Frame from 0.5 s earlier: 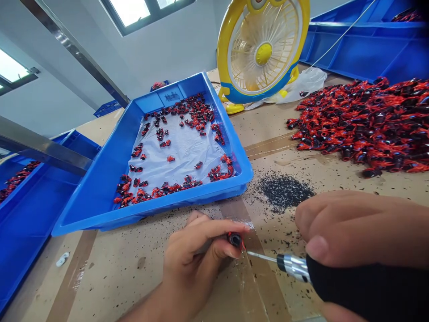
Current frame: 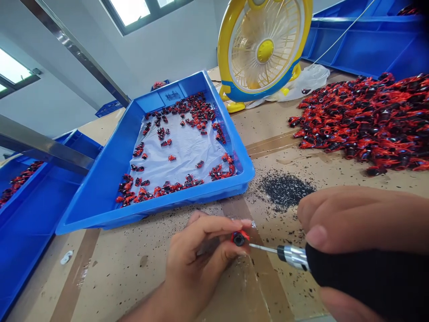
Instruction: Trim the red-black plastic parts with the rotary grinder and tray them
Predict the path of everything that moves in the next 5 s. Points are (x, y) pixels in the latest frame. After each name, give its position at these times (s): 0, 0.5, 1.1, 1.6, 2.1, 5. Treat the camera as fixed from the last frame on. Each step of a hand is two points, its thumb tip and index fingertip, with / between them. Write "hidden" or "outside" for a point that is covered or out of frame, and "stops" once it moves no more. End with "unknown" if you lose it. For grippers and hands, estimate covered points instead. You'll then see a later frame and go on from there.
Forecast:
black rotary grinder handpiece: hidden (337, 259) (334, 267) (336, 269) (339, 270) (347, 265)
red-black plastic part: (239, 238) (241, 236) (245, 241) stops
left hand: (249, 243)/(243, 229) (247, 242)/(247, 229) (256, 246)/(254, 233) (257, 251)/(254, 236) (254, 246)/(251, 235) (253, 242)/(252, 231)

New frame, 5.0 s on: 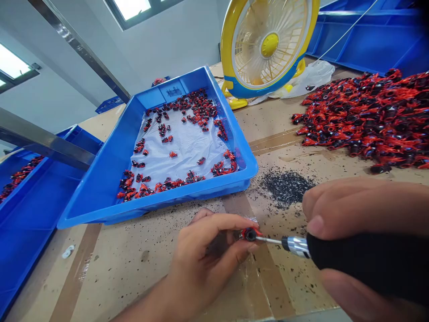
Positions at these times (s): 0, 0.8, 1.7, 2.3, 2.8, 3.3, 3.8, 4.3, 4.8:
black rotary grinder handpiece: (355, 259) (339, 264) (382, 255) (367, 254) (363, 250) (358, 251) (361, 251) (362, 252) (362, 236)
red-black plastic part: (249, 234) (252, 237) (249, 232) (250, 232) (239, 216) (236, 212) (237, 214) (237, 215) (241, 218)
left hand: (256, 237)/(255, 226) (257, 237)/(256, 233) (243, 229)/(259, 228) (248, 233)/(256, 226) (232, 219)/(243, 217) (230, 214)/(237, 213) (229, 213)/(238, 213) (227, 214)/(237, 213) (234, 217)/(243, 216)
right hand: (288, 277)/(306, 238) (275, 251)/(304, 255) (268, 278)/(294, 236) (308, 256)/(314, 228) (299, 248)/(304, 224) (292, 238)/(301, 226) (289, 242)/(295, 234) (285, 249)/(289, 234) (284, 232)/(294, 219)

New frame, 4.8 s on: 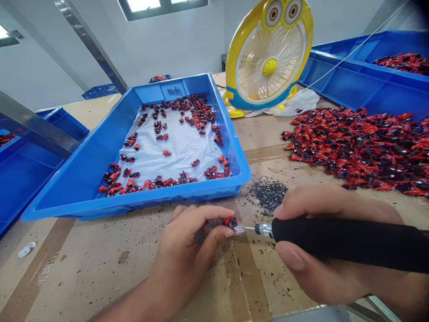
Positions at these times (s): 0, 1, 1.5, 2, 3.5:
black rotary grinder handpiece: (335, 239) (290, 221) (268, 214) (253, 208) (370, 198)
right hand: (272, 234)/(281, 223) (256, 249)/(263, 223) unknown

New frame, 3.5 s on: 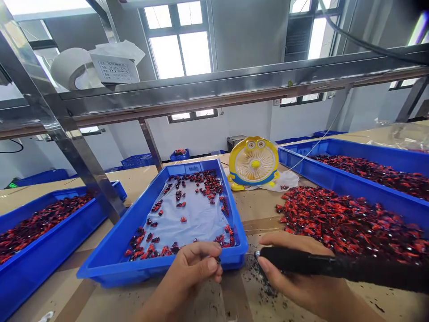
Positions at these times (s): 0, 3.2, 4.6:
black rotary grinder handpiece: (302, 263) (288, 307) (290, 311)
red-black plastic part: (218, 260) (235, 301) (238, 304)
left hand: (219, 261)/(219, 256) (244, 310)/(252, 294) (243, 316)/(250, 299)
right hand: (265, 252)/(264, 243) (259, 299)/(265, 297) (262, 303)/(265, 300)

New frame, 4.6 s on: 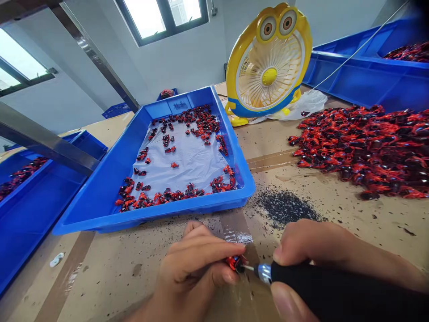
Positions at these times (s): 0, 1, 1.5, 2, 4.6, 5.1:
black rotary grinder handpiece: (332, 290) hidden hidden (345, 299) hidden (341, 299)
left hand: (244, 277)/(254, 255) (237, 266)/(250, 251) (239, 273)/(252, 257) (245, 288)/(257, 262) (238, 270)/(256, 256) (241, 266)/(258, 255)

